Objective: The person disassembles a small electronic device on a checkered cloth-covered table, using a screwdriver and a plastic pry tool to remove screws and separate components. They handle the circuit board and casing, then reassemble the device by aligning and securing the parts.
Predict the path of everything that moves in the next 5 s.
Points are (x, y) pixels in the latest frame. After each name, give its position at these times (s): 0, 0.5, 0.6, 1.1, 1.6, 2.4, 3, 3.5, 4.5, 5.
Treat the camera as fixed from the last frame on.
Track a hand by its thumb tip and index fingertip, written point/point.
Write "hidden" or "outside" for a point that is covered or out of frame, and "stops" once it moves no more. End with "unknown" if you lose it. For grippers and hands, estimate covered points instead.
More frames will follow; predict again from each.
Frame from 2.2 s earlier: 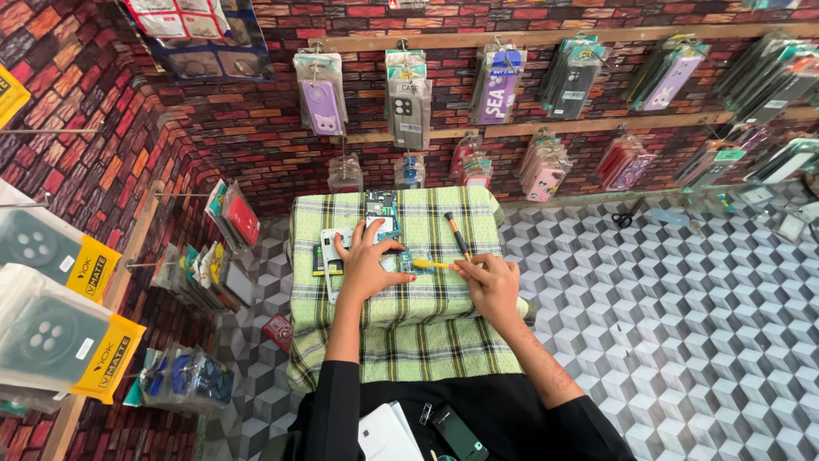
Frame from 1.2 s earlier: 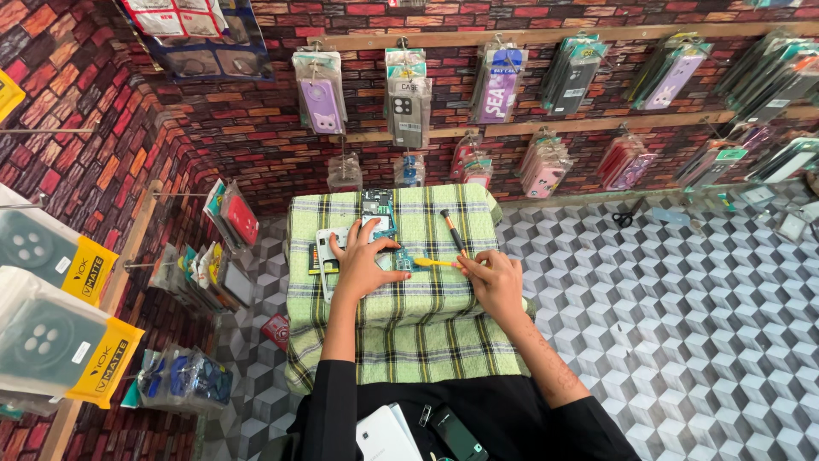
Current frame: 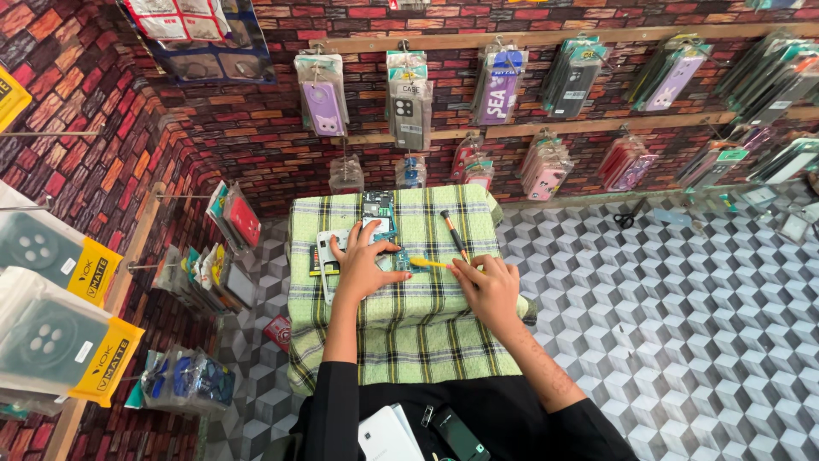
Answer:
yellow and pink toothbrush: (450, 266) (454, 272) (455, 270) (464, 256) (463, 255) (465, 257) (466, 258) (466, 258) (469, 257) (473, 255)
small blue-green circuit board: (403, 261) (406, 262) (408, 262) (413, 262) (411, 253) (412, 268) (410, 272) (409, 263) (420, 264) (420, 264)
left hand: (410, 281)/(396, 256) (409, 281)/(397, 256) (410, 281)/(398, 257) (412, 281)/(400, 257) (397, 251)/(395, 259) (411, 281)/(403, 243) (408, 287)/(406, 262) (401, 267)/(392, 257) (406, 276)/(394, 274) (410, 282)/(403, 262)
right hand: (454, 271)/(456, 260) (462, 278)/(459, 269) (463, 273)/(460, 264) (468, 262)/(469, 252) (468, 259)/(470, 251) (471, 261)/(470, 253) (471, 262)/(471, 253) (471, 262)/(472, 253) (474, 262)/(476, 252) (478, 260)/(480, 250)

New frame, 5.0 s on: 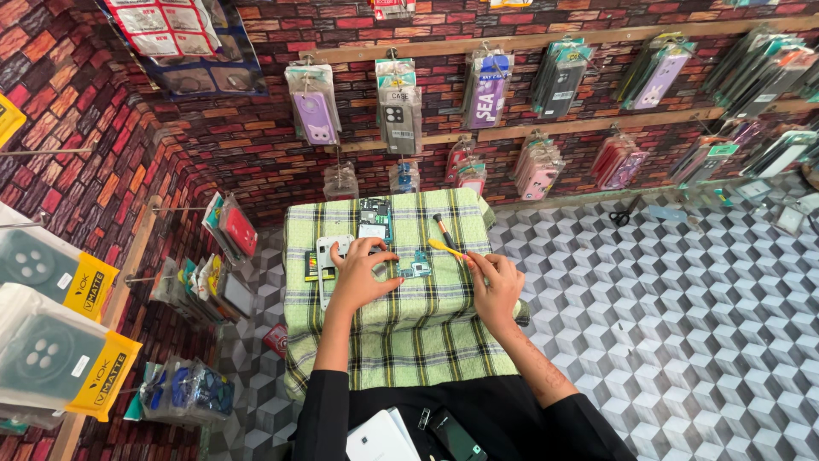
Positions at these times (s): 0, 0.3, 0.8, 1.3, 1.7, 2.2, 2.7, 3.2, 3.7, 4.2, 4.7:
yellow and pink toothbrush: (465, 257) (464, 257) (464, 258) (465, 258) (465, 258) (461, 258) (443, 247) (442, 237) (436, 245) (437, 253) (436, 254)
left hand: (404, 286)/(396, 266) (403, 283)/(395, 263) (401, 277)/(395, 258) (402, 278)/(396, 257) (401, 278)/(399, 257) (401, 270)/(394, 247) (399, 271)/(395, 248) (400, 272)/(399, 252) (402, 272)/(394, 246) (402, 273)/(400, 254) (390, 257)/(398, 255)
right hand: (469, 262)/(471, 252) (469, 263)/(470, 253) (468, 262)/(470, 254) (468, 262)/(470, 254) (469, 262)/(470, 254) (467, 262)/(468, 254) (447, 251)/(447, 243) (442, 239)/(446, 233) (438, 249)/(438, 242) (439, 255)/(441, 249) (439, 255)/(439, 249)

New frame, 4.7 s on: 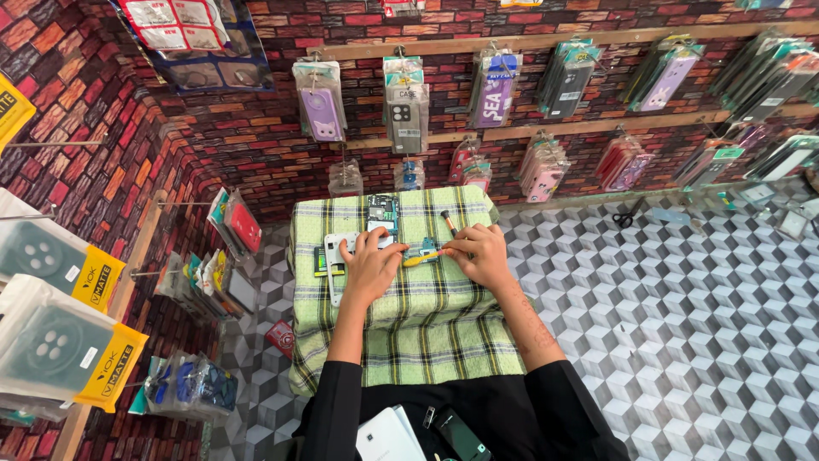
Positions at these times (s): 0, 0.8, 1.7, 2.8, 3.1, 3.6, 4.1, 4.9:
yellow and pink toothbrush: (443, 252) (447, 249) (465, 248) (459, 244) (454, 274) (463, 259) (450, 243) (458, 233)
left hand: (396, 255)/(404, 253) (409, 268)/(406, 253) (410, 268)/(407, 253) (385, 248)/(388, 233) (380, 248)/(386, 238) (404, 266)/(407, 259) (405, 268)/(405, 254) (411, 272)/(394, 258)
right hand: (446, 253)/(445, 247) (451, 249)/(448, 243) (469, 242)/(473, 242) (450, 254)/(465, 240) (439, 272)/(440, 263) (451, 244)/(456, 230) (458, 244)/(463, 240) (465, 236)/(471, 231)

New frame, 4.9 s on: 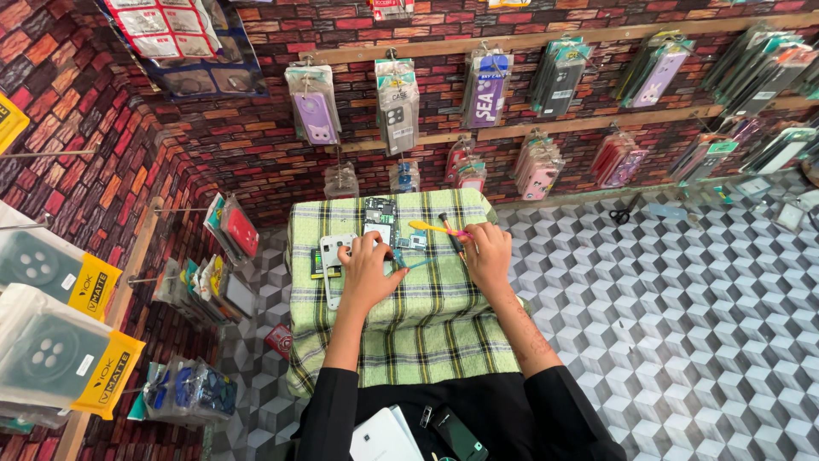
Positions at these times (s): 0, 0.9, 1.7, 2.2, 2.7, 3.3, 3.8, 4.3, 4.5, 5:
yellow and pink toothbrush: (453, 233) (437, 253) (442, 259) (462, 251) (473, 230) (460, 246) (444, 256) (447, 267) (444, 265) (453, 244)
left hand: (407, 273)/(390, 259) (397, 272)/(390, 242) (402, 267)/(397, 252) (402, 266)/(391, 252) (420, 292)/(407, 265) (418, 289)/(396, 271) (417, 290)/(402, 255) (406, 266)/(404, 268) (405, 266)/(402, 269) (414, 273)/(399, 259)
right hand: (460, 235)/(466, 230) (444, 254)/(445, 248) (449, 254)/(453, 254) (468, 243)/(474, 247) (481, 227)/(484, 229) (472, 240)/(475, 243) (451, 253)/(454, 250) (455, 259)/(458, 260) (450, 258)/(452, 258) (464, 245)/(463, 246)

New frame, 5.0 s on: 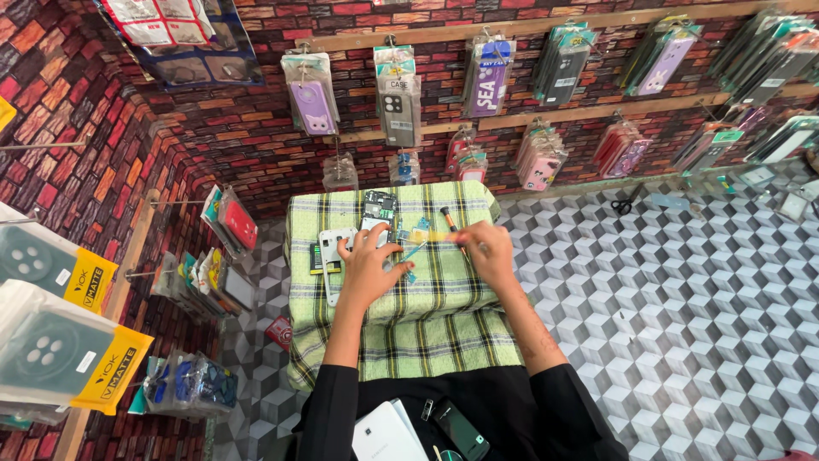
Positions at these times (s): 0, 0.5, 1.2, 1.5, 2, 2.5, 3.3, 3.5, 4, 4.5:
yellow and pink toothbrush: (453, 237) (469, 217) (447, 217) stops
small blue-green circuit board: (415, 236) (413, 235) (408, 232) (399, 234) (408, 245) (394, 283) (403, 255) stops
black and orange screwdriver: (453, 228) (453, 228) (453, 228) (453, 228) (453, 228) (453, 228) (453, 228) (453, 228) (440, 227) (427, 225)
left hand: (414, 266)/(399, 252) (408, 271)/(390, 261) (379, 242)/(374, 248) (374, 240)/(372, 247) (367, 237)/(368, 241) (367, 237)/(368, 242) (374, 242)/(368, 252) (376, 251)/(363, 259) (396, 269)/(393, 243) (396, 264)/(390, 253)
right hand: (465, 237)/(463, 238) (471, 225)/(479, 214) (454, 222)/(456, 218) (404, 244)/(405, 223) (416, 249)/(404, 228) (401, 276)/(389, 252) (416, 258)/(414, 245) (434, 238)/(437, 229) (448, 241)/(455, 228) (438, 239)/(447, 227)

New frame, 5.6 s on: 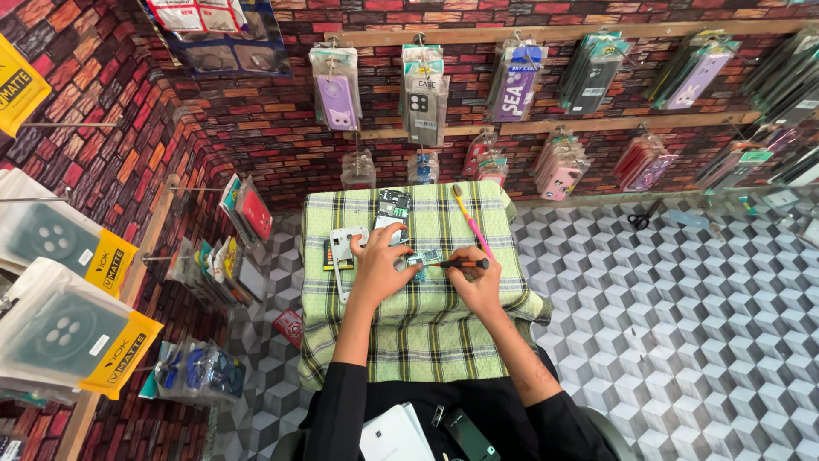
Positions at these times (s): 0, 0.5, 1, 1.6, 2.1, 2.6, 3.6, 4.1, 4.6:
yellow and pink toothbrush: (472, 225) (472, 225) (472, 225) (472, 225) (472, 225) (472, 225) (461, 223) (464, 221) (447, 243)
black and orange screwdriver: (461, 264) (458, 280) (452, 290) (448, 289) (457, 283) (467, 237) (469, 219) stops
small silver metal shield: (430, 256) (430, 256) (430, 256) (431, 257) (445, 203) stops
left hand: (422, 268)/(410, 257) (425, 286)/(410, 258) (424, 287)/(410, 261) (425, 287)/(412, 259) (423, 284)/(411, 255) (422, 281)/(411, 250) (425, 275)/(416, 246) (425, 274)/(417, 241) (424, 274)/(397, 215)
right hand: (452, 268)/(451, 259) (449, 278)/(459, 278) (444, 291)/(449, 284) (438, 289)/(443, 286) (441, 280)/(447, 274) (459, 244)/(469, 228) (466, 241)/(483, 224) (478, 229)/(482, 224) (458, 246)/(461, 239)

